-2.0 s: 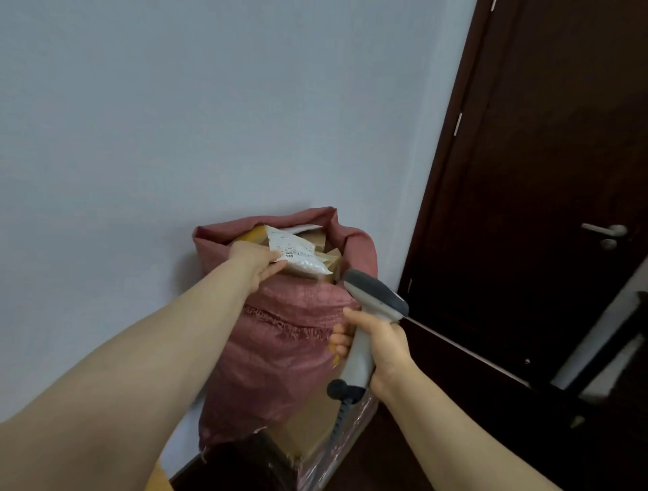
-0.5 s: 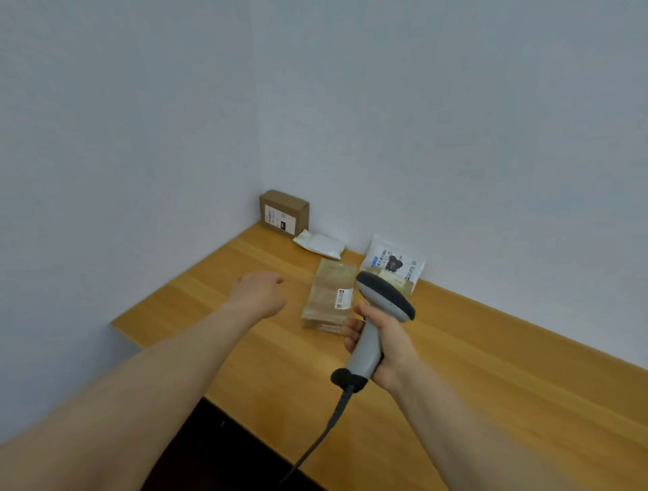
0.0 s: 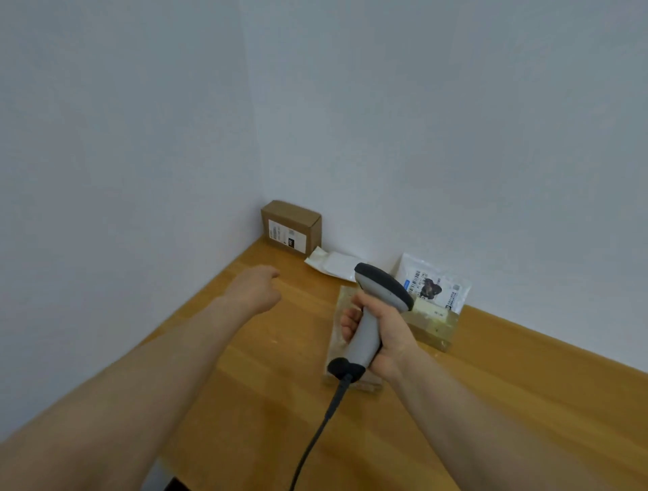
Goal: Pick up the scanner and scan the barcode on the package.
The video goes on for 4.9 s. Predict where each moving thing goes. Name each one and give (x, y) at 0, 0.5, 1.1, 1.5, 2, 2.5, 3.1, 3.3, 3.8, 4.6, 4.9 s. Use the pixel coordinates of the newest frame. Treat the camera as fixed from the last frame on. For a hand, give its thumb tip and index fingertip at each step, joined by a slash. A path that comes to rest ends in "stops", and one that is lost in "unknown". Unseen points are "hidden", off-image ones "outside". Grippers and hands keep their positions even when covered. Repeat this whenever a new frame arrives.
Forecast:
gray barcode scanner: (373, 314) (342, 271) (355, 280) (404, 342) (427, 438) (414, 425) (390, 385) (380, 370) (411, 359) (423, 354) (426, 350)
brown cardboard box with 060 label: (292, 227) (285, 217) (294, 217) (321, 262) (332, 343) (344, 351) (339, 329) (331, 298) (333, 287) (341, 285) (350, 288)
left hand: (272, 289)/(277, 266) (300, 229)/(306, 214) (300, 219)/(282, 195) (293, 273)/(284, 276) (333, 369)/(320, 371) (328, 342)/(304, 329) (315, 355)/(309, 340) (317, 329)/(301, 309) (318, 326)/(302, 304) (324, 320)/(308, 297) (333, 316)/(319, 299)
right hand: (348, 295)/(344, 303) (324, 255)/(325, 265) (339, 266)/(336, 272) (378, 322)/(374, 329) (396, 414)/(396, 422) (389, 400)/(388, 404) (364, 365)/(371, 374) (351, 353)/(357, 361) (366, 358)/(379, 363) (378, 352)/(392, 360) (382, 342)/(393, 347)

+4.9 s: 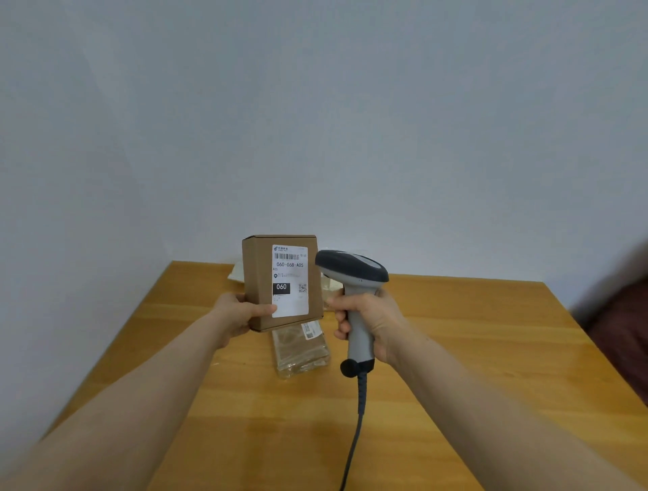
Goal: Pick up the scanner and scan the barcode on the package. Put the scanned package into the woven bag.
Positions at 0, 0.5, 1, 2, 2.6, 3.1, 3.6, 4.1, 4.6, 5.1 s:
gray barcode scanner: (356, 298) (535, 348) outside outside outside outside outside outside (442, 357) (393, 341)
brown cardboard box with 060 label: (282, 281) (460, 296) outside outside outside outside outside outside hidden hidden
long flat taped cardboard box: (300, 344) (300, 344) (300, 344) (300, 344) (300, 344) (300, 344) (300, 344) (300, 344) (300, 344) (311, 316)
red woven bag: (623, 334) (623, 334) (623, 334) outside outside outside (616, 345) stops
left hand: (277, 308)/(258, 301) (454, 325)/(433, 322) outside outside outside outside outside (644, 412)/(601, 417) (340, 356)/(326, 353) (322, 347)/(292, 335)
right hand: (325, 305)/(334, 305) (500, 331)/(504, 335) outside outside outside outside outside outside (418, 341)/(419, 355) (373, 327)/(374, 339)

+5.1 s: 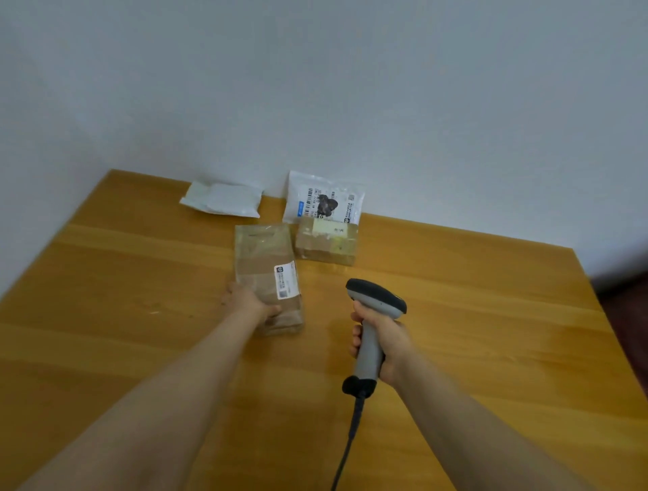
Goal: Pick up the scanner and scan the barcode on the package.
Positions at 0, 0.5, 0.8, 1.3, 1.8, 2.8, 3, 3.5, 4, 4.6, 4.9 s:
gray barcode scanner: (373, 326) (380, 349) (378, 350) (356, 352) (361, 354) (342, 335) (336, 335) (354, 339) (359, 337) (612, 390) outside
long flat taped cardboard box: (268, 277) (266, 292) (256, 301) (221, 312) (275, 349) (260, 273) (247, 259) (248, 249) (253, 251) (475, 298) outside
left hand: (284, 312)/(249, 290) (309, 345)/(248, 309) (259, 361)/(241, 320) (205, 355)/(182, 337) (264, 356)/(252, 382) (200, 292)/(186, 278) (190, 268)/(169, 250) (188, 261)/(164, 240) (195, 260)/(172, 239) (400, 322)/(384, 268) outside
right hand: (348, 304)/(348, 320) (354, 327)/(354, 343) (349, 329)/(353, 349) (324, 334)/(329, 354) (330, 336)/(335, 356) (309, 319)/(314, 328) (299, 342)/(313, 347) (316, 351)/(338, 357) (319, 344)/(340, 350) (579, 362)/(567, 366) outside

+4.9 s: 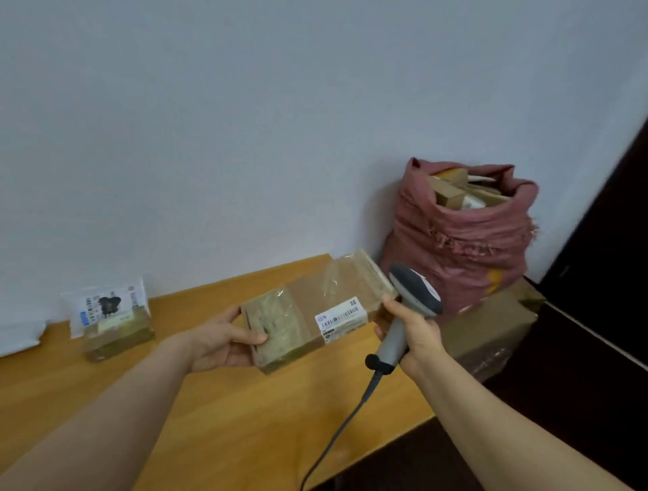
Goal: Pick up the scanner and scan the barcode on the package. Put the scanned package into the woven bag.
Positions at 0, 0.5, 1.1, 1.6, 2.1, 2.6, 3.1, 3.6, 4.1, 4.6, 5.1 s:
gray barcode scanner: (405, 312) (576, 260) (581, 220) (573, 216) (538, 245) (391, 320) (253, 315) (208, 311) (188, 323) (186, 336) (184, 341)
long flat taped cardboard box: (318, 310) (443, 240) (468, 177) (484, 192) (493, 187) stops
small taped cardboard box: (118, 333) (118, 333) (118, 333) (118, 333) (118, 333) (118, 333) (118, 333) (127, 323) (141, 341) (159, 354) (153, 366)
left hand: (270, 348)/(268, 313) (442, 205)/(435, 212) (489, 145)/(486, 146) (508, 175)/(494, 172) (492, 196)/(483, 190) (305, 316)/(288, 309) (164, 370)/(142, 365) (114, 337)/(105, 322) (133, 335)/(125, 323) (136, 367)/(136, 338) (130, 385)/(128, 357)
right hand: (379, 300)/(387, 306) (556, 237)/(542, 243) (560, 210)/(557, 214) (556, 207)/(554, 210) (519, 245)/(524, 247) (369, 325)/(369, 329) (228, 319)/(233, 324) (187, 313)/(190, 316) (171, 325)/(173, 328) (166, 337)/(169, 342) (164, 339)/(169, 344)

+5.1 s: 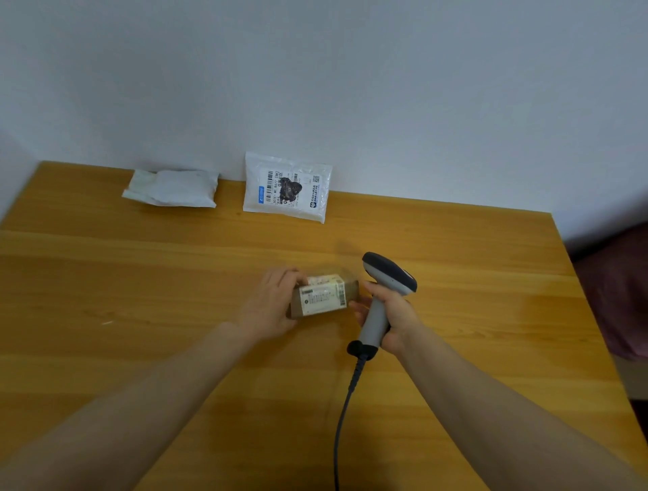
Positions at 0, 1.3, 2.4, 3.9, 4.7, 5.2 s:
gray barcode scanner: (382, 300) (472, 443) outside outside outside outside
small taped cardboard box: (324, 296) (341, 358) (533, 419) outside outside hidden
left hand: (305, 316)/(305, 279) (291, 389)/(265, 305) (449, 424)/(404, 323) outside outside outside
right hand: (357, 286)/(360, 292) (438, 477)/(455, 473) outside/(614, 470) outside outside outside

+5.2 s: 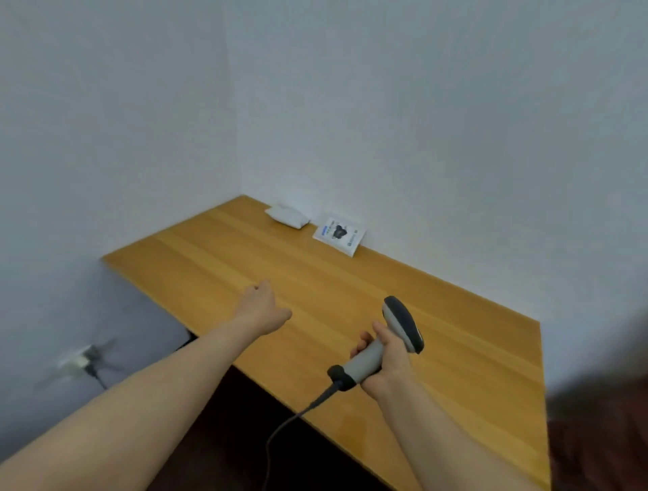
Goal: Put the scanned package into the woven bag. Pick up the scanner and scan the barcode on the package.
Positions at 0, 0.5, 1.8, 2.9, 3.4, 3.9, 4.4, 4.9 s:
gray barcode scanner: (388, 342) (322, 265) (299, 233) (249, 235) (240, 230) (324, 263) outside outside
white mailer with yellow-marked label: (288, 216) (288, 216) (284, 220) (232, 230) (235, 226) (303, 261) (630, 430) outside
left hand: (290, 308)/(263, 276) (237, 257)/(222, 240) (279, 212)/(276, 215) (213, 218)/(217, 220) (213, 213)/(219, 214) (285, 239)/(294, 247) outside outside
right hand: (365, 323)/(362, 328) (311, 250)/(307, 256) (294, 225)/(291, 229) (228, 241)/(232, 239) (221, 236)/(221, 234) (304, 250)/(315, 255) outside outside

